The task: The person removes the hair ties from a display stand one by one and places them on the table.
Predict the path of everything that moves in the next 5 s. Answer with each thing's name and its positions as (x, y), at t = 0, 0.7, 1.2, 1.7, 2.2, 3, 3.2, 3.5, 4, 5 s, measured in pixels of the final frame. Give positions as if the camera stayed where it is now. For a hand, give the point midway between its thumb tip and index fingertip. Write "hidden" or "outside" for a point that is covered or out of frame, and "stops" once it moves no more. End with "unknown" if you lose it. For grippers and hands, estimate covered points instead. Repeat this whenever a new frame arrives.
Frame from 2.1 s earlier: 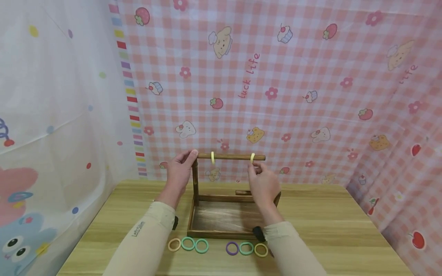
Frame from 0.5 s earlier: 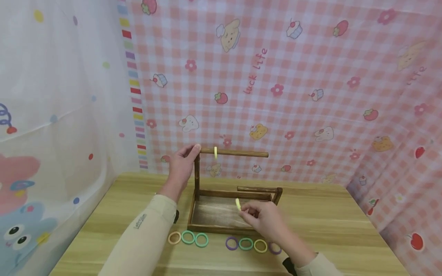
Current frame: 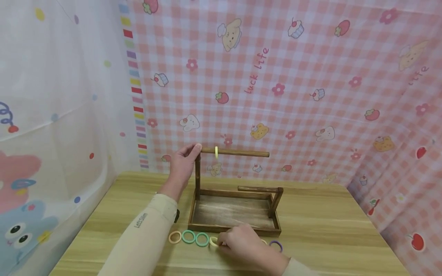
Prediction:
yellow hair tie: (214, 242) (215, 242) (215, 241) (214, 242) (214, 241) (204, 242) stops
green hair tie: (202, 239) (202, 239) (202, 239) (202, 239) (201, 240) (191, 239) stops
green hair tie: (189, 237) (189, 237) (189, 237) (189, 237) (188, 236) (180, 233) stops
right hand: (218, 241) (217, 238) (219, 237) (216, 238) (212, 239) (208, 235) (212, 222) (223, 189) (220, 162) (216, 156)

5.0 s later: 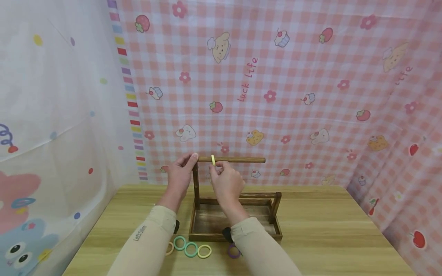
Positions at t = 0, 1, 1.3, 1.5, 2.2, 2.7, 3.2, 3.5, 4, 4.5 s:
yellow hair tie: (213, 160) (226, 161) (238, 160) (244, 161) (261, 161) (269, 165) (247, 180) (224, 206) (219, 245) (219, 248)
right hand: (213, 163) (224, 163) (233, 163) (238, 163) (254, 163) (260, 167) (239, 185) (221, 212) (219, 248) (218, 250)

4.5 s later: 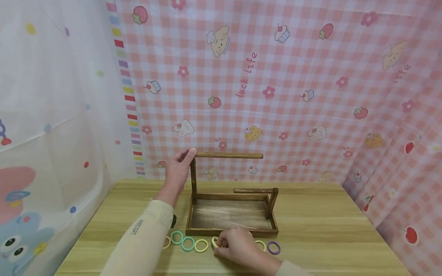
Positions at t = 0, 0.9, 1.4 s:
right hand: (215, 245) (212, 246) (224, 237)

